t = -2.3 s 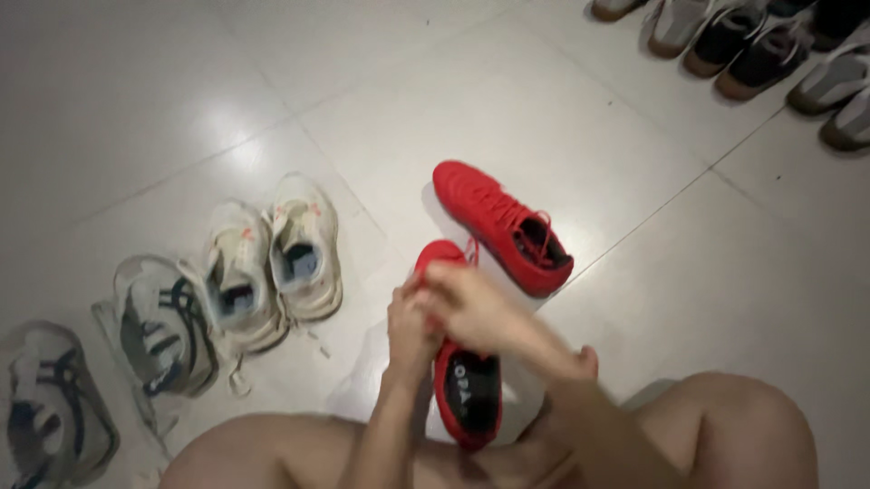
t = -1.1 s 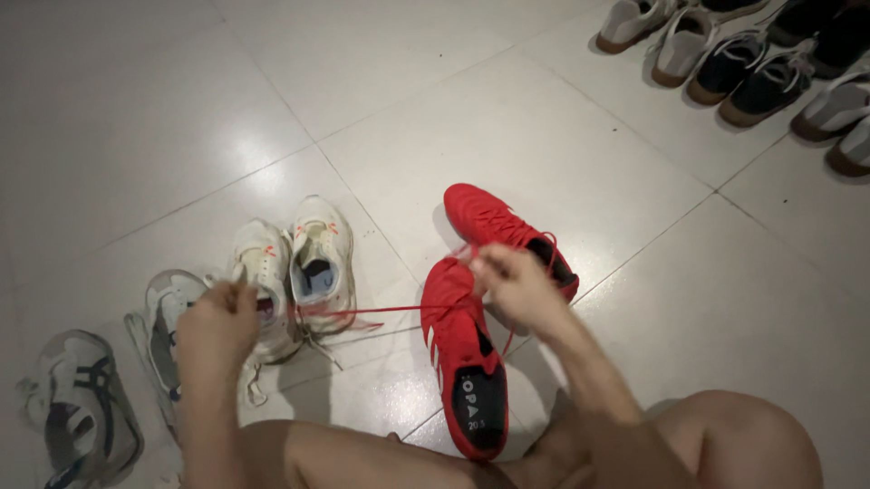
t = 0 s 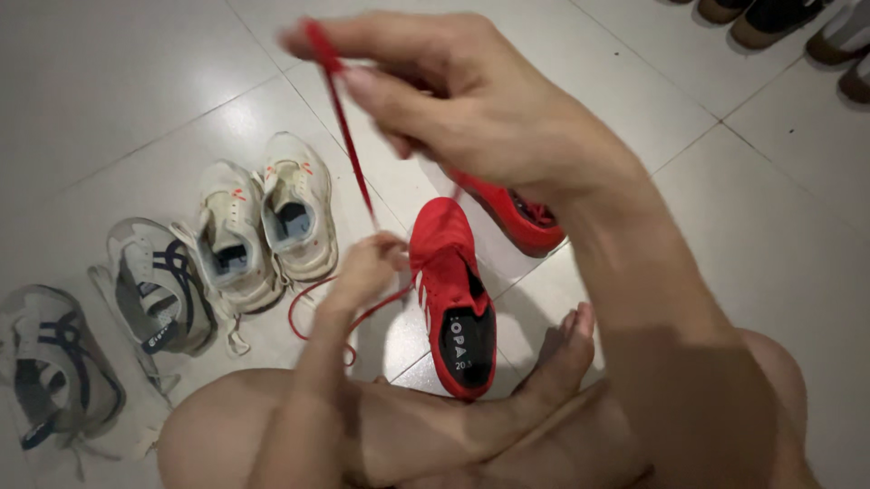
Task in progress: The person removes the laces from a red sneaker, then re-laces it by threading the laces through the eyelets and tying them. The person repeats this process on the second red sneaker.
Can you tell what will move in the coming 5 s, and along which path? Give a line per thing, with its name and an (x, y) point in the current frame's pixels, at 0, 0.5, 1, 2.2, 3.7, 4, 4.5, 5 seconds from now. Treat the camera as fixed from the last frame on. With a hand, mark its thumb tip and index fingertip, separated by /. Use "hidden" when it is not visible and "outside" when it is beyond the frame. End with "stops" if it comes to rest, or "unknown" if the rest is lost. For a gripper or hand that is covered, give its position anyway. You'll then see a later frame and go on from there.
red sneaker with white stripes and COPA insole: (453, 296) (453, 296) (453, 296) (453, 296) (474, 298) (473, 301) (464, 308) (462, 316)
red shoelace: (356, 170) (409, 298) (414, 158) (382, 233) (381, 320) (374, 328) (353, 351) (324, 345)
left hand: (399, 249)/(406, 243) (441, 192)/(444, 217) (331, 140)/(341, 182) (321, 136)/(323, 151) (476, 272)/(467, 266) (462, 276)/(454, 275) (459, 295)/(453, 297) (460, 298)/(460, 256)
right hand: (354, 90)/(303, 51) (433, 228)/(445, 244) (579, 141)/(574, 165) (481, 252)/(484, 246) (484, 263)/(486, 258) (480, 273)/(486, 253) (477, 282)/(467, 273) (479, 309)/(464, 299)

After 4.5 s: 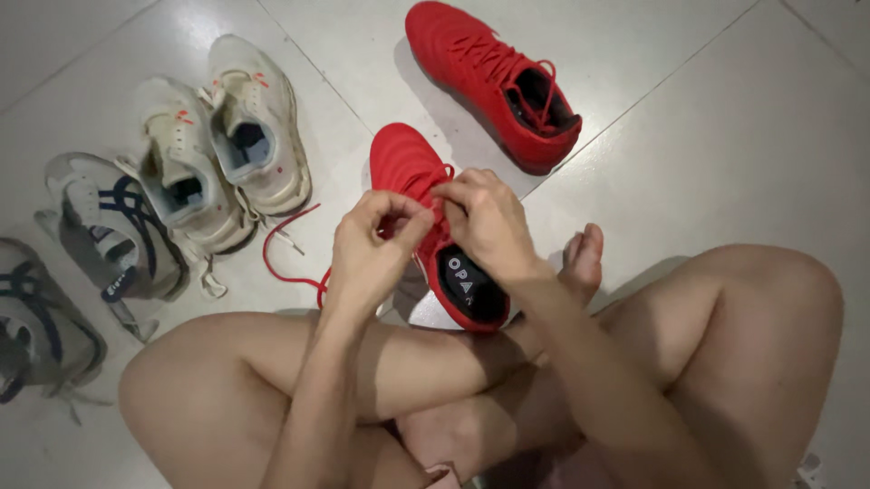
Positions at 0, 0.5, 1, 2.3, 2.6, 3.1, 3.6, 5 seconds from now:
red sneaker with white stripes and COPA insole: (432, 228) (432, 238) (441, 236) (399, 183) (398, 191) (385, 186) (368, 176) (413, 200)
red shoelace: (313, 283) (279, 278) (279, 282) (328, 273) (426, 253) (313, 258) (313, 258) (422, 232)
left hand: (426, 214)/(420, 217) (432, 219)/(429, 172) (441, 222)/(436, 188) (396, 204)/(395, 176) (395, 181)/(373, 165) (375, 160)/(343, 138) (369, 159)/(342, 136) (395, 167)/(391, 167)
right hand: (448, 200)/(437, 190) (451, 229)/(433, 219) (498, 290)/(500, 280) (447, 330)/(467, 334) (452, 260)/(459, 267) (385, 159)/(395, 142) (365, 196)/(366, 179) (428, 145)/(420, 136)

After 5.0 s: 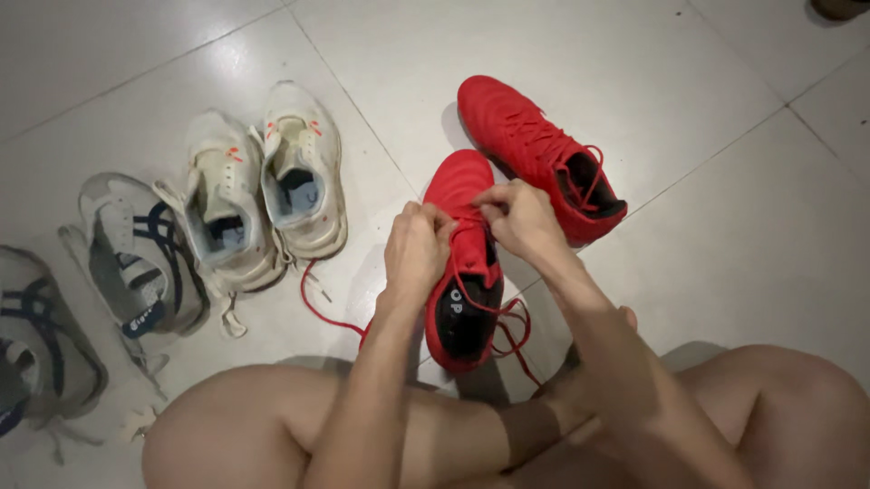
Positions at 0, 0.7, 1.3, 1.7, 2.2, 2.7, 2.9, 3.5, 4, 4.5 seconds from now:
red sneaker with white stripes and COPA insole: (464, 258) (459, 276) (459, 276) (459, 276) (459, 276) (459, 276) (455, 264) (427, 259) (424, 268) (422, 267)
red shoelace: (469, 292) (453, 259) (419, 211) (431, 158) (475, 301) (478, 298) (502, 289) (490, 320) (489, 319) (486, 311)
left hand: (451, 225)/(446, 224) (425, 220)/(417, 223) (368, 226)/(369, 226) (404, 158)/(401, 156) (429, 198)/(416, 189) (404, 211)/(392, 206) (442, 277)/(437, 269) (403, 262)/(387, 264) (421, 255)/(425, 249) (423, 266)/(434, 254)
right hand: (486, 207)/(479, 197) (453, 213)/(445, 195) (509, 142)/(504, 146) (472, 116)/(475, 151) (416, 184)/(421, 205) (433, 205)/(431, 208) (463, 186)/(453, 188) (468, 265)/(462, 256) (451, 237)/(455, 226) (463, 236)/(463, 230)

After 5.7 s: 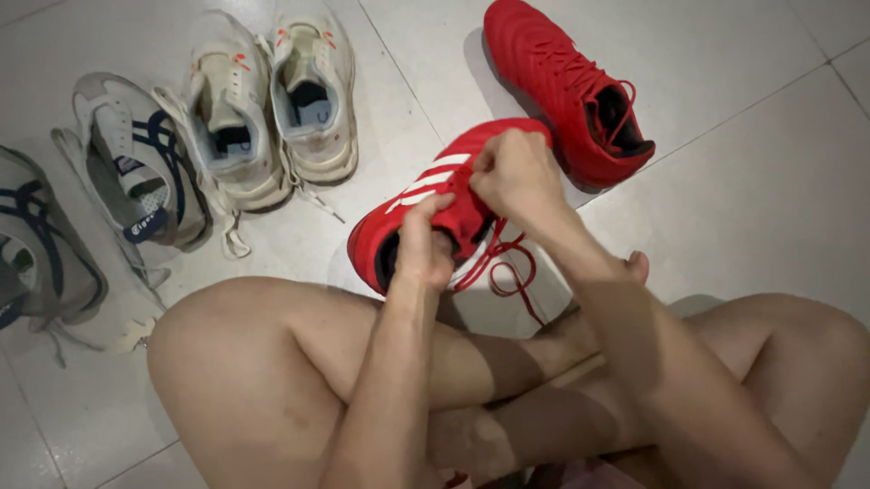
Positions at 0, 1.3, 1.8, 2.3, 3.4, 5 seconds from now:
red sneaker with white stripes and COPA insole: (442, 204) (452, 203) (458, 205) (456, 207) (459, 213) (466, 232)
red shoelace: (504, 261) (509, 262) (511, 266) (487, 235) (494, 216) (511, 239)
left hand: (448, 192)/(457, 188) (450, 187)/(459, 189) (461, 185)/(475, 194) (467, 188)/(477, 202) (468, 195)/(477, 204) (474, 210)/(485, 204)
right hand: (483, 174)/(484, 170) (498, 180)/(493, 175) (498, 183)/(502, 176) (505, 191)/(500, 181) (498, 202)/(496, 197) (397, 99)/(390, 107)

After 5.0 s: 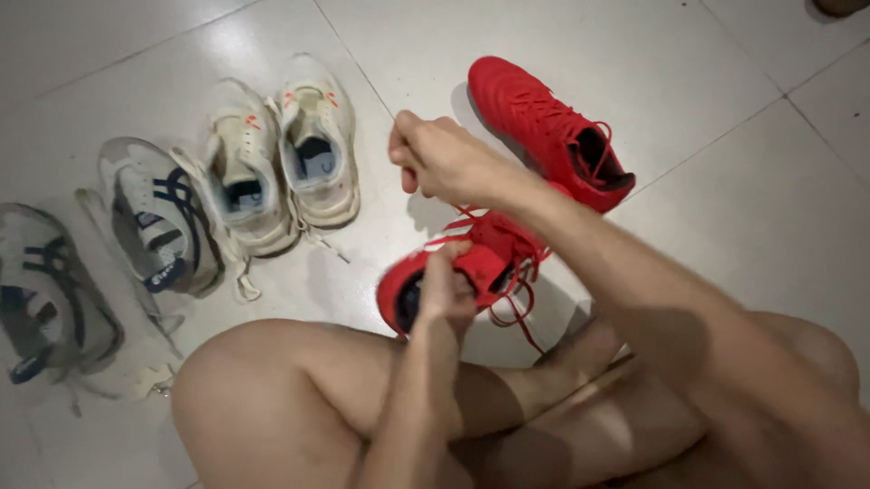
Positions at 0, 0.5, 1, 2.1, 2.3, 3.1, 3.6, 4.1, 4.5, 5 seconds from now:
red sneaker with white stripes and COPA insole: (462, 268) (521, 257) (467, 235) (466, 254) (465, 237) (482, 216) (482, 218) (488, 206) (480, 214) (480, 219)
red shoelace: (506, 272) (364, 269) (366, 255) (339, 273) (345, 276) (421, 236) (377, 265) (377, 257) (378, 258) (490, 181)
left hand: (469, 246)/(479, 240) (496, 264)/(496, 262) (456, 210)/(445, 205) (442, 233)/(416, 252) (443, 222)/(433, 236) (407, 237)/(402, 239) (461, 185)/(456, 180) (468, 185)/(459, 184) (451, 205)/(435, 209) (446, 205)/(444, 192)
right hand: (392, 154)/(386, 161) (344, 223)/(321, 194) (486, 213)/(503, 206) (480, 289)/(482, 213) (498, 246)/(494, 202) (511, 219)/(516, 181) (505, 227)/(513, 189) (505, 180)/(513, 181) (517, 181)/(517, 187) (517, 184)/(515, 189)

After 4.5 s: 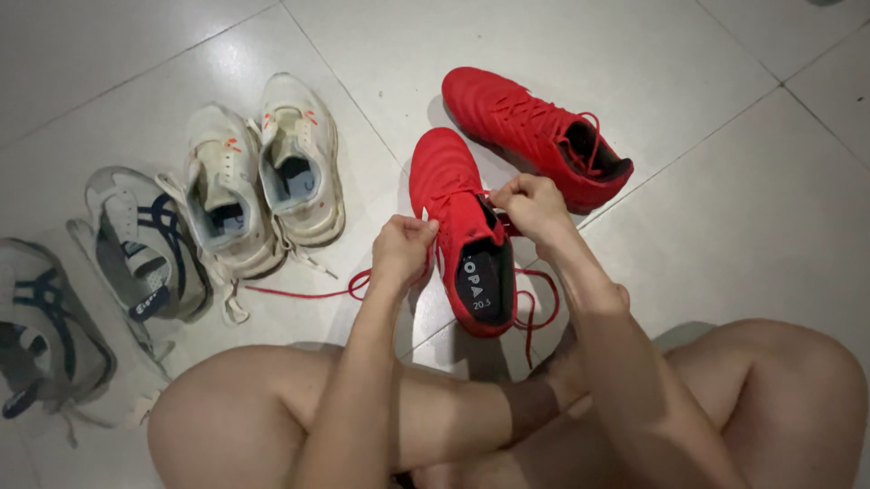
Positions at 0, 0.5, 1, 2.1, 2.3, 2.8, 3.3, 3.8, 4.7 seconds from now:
red sneaker with white stripes and COPA insole: (462, 231) (462, 237) (450, 240) (447, 254) (447, 254) (447, 254) (447, 254) (447, 254) (450, 263)
red shoelace: (360, 283) (469, 198) (502, 263) (446, 269) (461, 262) (522, 215) (488, 290) (495, 206) (365, 304)
left hand: (433, 223)/(418, 228) (426, 225)/(424, 211) (454, 257)/(470, 234) (411, 240)/(410, 234) (407, 241)/(408, 237) (402, 245)/(404, 240) (388, 247)/(391, 241) (393, 248)/(395, 246) (442, 227)/(422, 212)
right hand: (497, 196)/(497, 201) (498, 199)/(496, 204) (505, 208)/(502, 212) (490, 302)/(500, 314) (502, 294)/(511, 306) (760, 177)/(743, 194) (590, 283)/(590, 295) (794, 36)/(790, 60) unknown

